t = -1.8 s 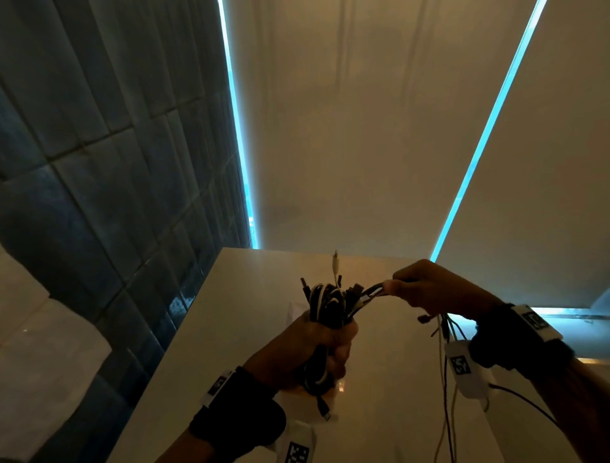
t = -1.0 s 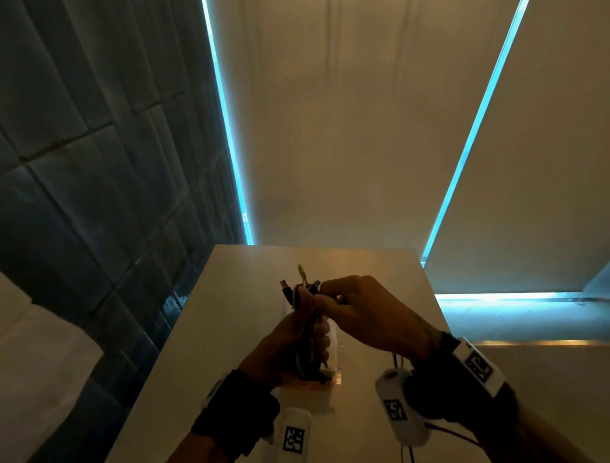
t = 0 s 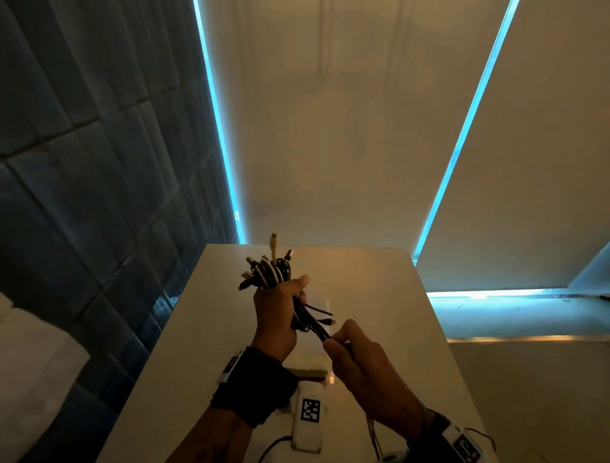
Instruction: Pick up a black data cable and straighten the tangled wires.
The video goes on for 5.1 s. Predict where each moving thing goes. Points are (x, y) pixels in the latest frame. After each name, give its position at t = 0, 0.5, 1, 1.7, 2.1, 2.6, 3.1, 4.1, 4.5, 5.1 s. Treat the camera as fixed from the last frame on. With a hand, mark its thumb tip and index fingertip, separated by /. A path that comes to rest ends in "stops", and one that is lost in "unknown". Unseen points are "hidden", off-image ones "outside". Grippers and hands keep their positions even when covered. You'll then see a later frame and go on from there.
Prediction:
bundle of black and white data cables: (286, 291) (299, 298) (312, 314) (318, 326) (324, 343) (316, 331) (309, 329) (284, 261) (274, 257) (297, 292)
left hand: (306, 279)/(298, 288) (313, 265)/(309, 276) (337, 318)/(332, 314) (345, 336)/(344, 329) (351, 357)/(353, 346) (341, 332)/(340, 325) (327, 297)/(342, 305) (310, 253)/(298, 257) (298, 239)/(286, 246) (322, 278)/(331, 277)
right hand: (326, 341)/(332, 351) (329, 360)/(316, 366) (343, 330)/(335, 324) (358, 304)/(366, 311) (362, 283)/(386, 295) (322, 286)/(352, 307) (325, 318)/(327, 324) (328, 294)/(307, 322) (314, 325)/(316, 358) (348, 315)/(361, 330)

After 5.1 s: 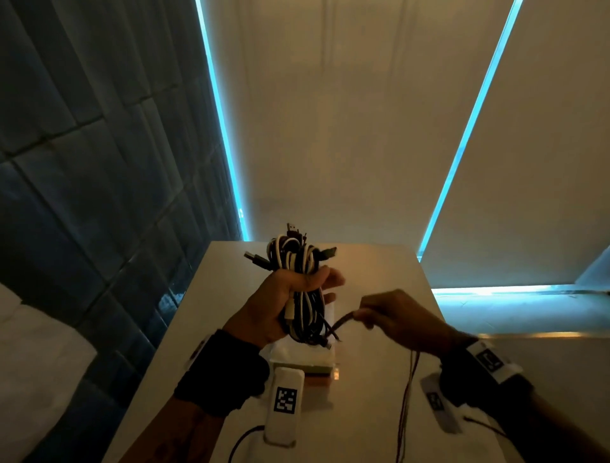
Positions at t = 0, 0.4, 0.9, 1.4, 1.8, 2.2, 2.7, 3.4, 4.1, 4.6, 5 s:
bundle of black and white data cables: (301, 289) (310, 318) (294, 331) (296, 341) (289, 339) (300, 331) (294, 326) (273, 288) (274, 286) (276, 301) (298, 324)
left hand: (326, 275)/(336, 274) (341, 312)/(342, 309) (326, 338)/(323, 332) (324, 349)/(328, 346) (322, 337)/(315, 331) (325, 302)/(324, 312) (324, 286)/(327, 292) (295, 285)/(285, 281) (294, 270)/(280, 261) (302, 288)/(302, 273) (322, 325)/(345, 311)
right hand: (353, 312)/(365, 327) (345, 282)/(350, 281) (395, 248)/(409, 263) (341, 305)/(354, 328) (362, 278)/(379, 295) (322, 269)/(327, 289) (298, 316)/(296, 306) (324, 330)/(317, 350) (307, 351)/(316, 378) (320, 349)/(335, 376) (327, 310)/(328, 310)

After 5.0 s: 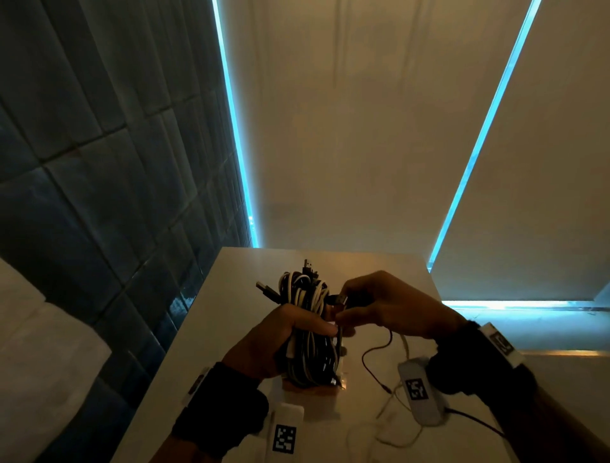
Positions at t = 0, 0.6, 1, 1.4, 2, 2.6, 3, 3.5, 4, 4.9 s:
bundle of black and white data cables: (309, 329) (308, 330) (312, 331) (306, 328) (319, 326) (300, 308) (257, 273) (281, 280) (273, 267) (319, 334)
left hand: (333, 330)/(356, 318) (338, 334)/(344, 322) (337, 340)/(347, 319) (338, 322)/(339, 312) (354, 313)/(350, 306) (318, 280)/(331, 279) (277, 263)/(267, 254) (301, 268)/(294, 264) (288, 256)/(282, 248) (344, 340)/(372, 319)
right hand: (338, 316)/(339, 316) (349, 278)/(353, 284) (354, 257)/(358, 266) (368, 268)/(378, 290) (340, 231)/(336, 248) (306, 297)/(296, 299) (321, 365)/(317, 387) (316, 317)/(310, 338) (328, 348)/(326, 381) (359, 300)/(360, 306)

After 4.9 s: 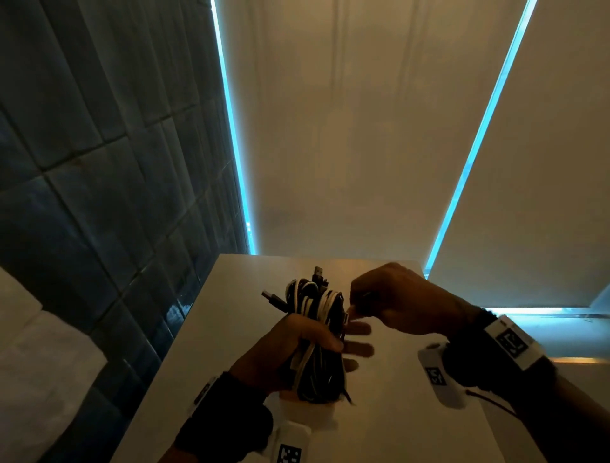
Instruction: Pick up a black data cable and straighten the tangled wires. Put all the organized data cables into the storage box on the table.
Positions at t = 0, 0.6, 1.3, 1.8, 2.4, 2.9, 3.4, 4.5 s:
bundle of black and white data cables: (316, 341) (307, 340) (298, 340) (314, 336) (310, 342) (315, 350) (315, 358) (289, 366)
left hand: (341, 347)/(368, 326) (331, 348)/(348, 324) (323, 350)/(331, 335) (331, 296)/(338, 303) (334, 333)/(342, 322) (338, 351)/(342, 338) (328, 374)/(348, 359) (289, 394)/(293, 354)
right hand: (356, 308)/(357, 313) (387, 238)/(381, 243) (351, 292)/(364, 322) (328, 284)/(328, 307) (321, 300)/(328, 304) (318, 329)/(299, 295) (290, 344)/(290, 287) (340, 358)/(338, 365)

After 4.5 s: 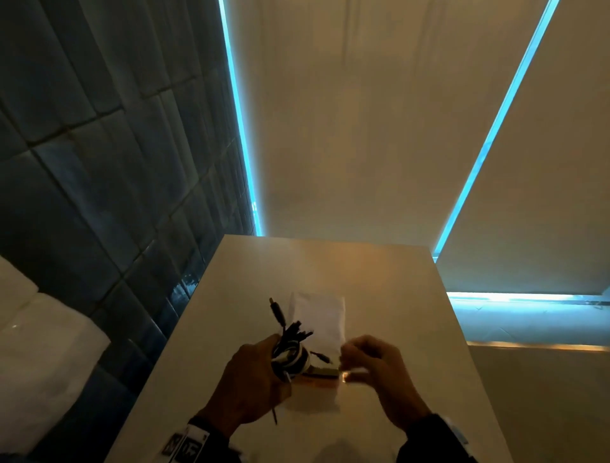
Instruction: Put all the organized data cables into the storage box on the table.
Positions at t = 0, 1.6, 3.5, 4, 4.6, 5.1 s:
bundle of black and white data cables: (291, 355) (257, 395) hidden (302, 403) stops
brown storage box drawer: (315, 381) (302, 402) stops
left hand: (290, 384)/(296, 342) (253, 426)/(263, 385) unknown
right hand: (344, 348)/(342, 355) (299, 440)/(295, 450) unknown

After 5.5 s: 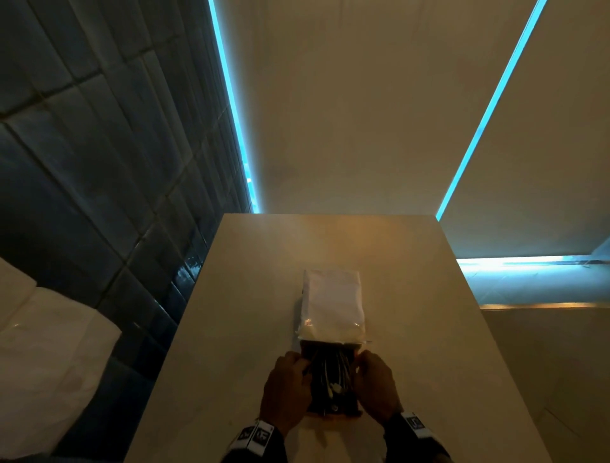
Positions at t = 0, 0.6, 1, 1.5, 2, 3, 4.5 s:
left hand: (310, 367)/(312, 359) (334, 364)/(326, 366) (328, 357)/(327, 353) (324, 365)/(325, 361) (312, 358)/(312, 359) (332, 395)/(332, 388) (326, 392)/(315, 387)
right hand: (354, 369)/(352, 370) (337, 357)/(356, 377) (348, 357)/(346, 362) (339, 358)/(346, 372) (348, 378)/(355, 386) (324, 401)/(336, 396) (332, 385)/(338, 395)

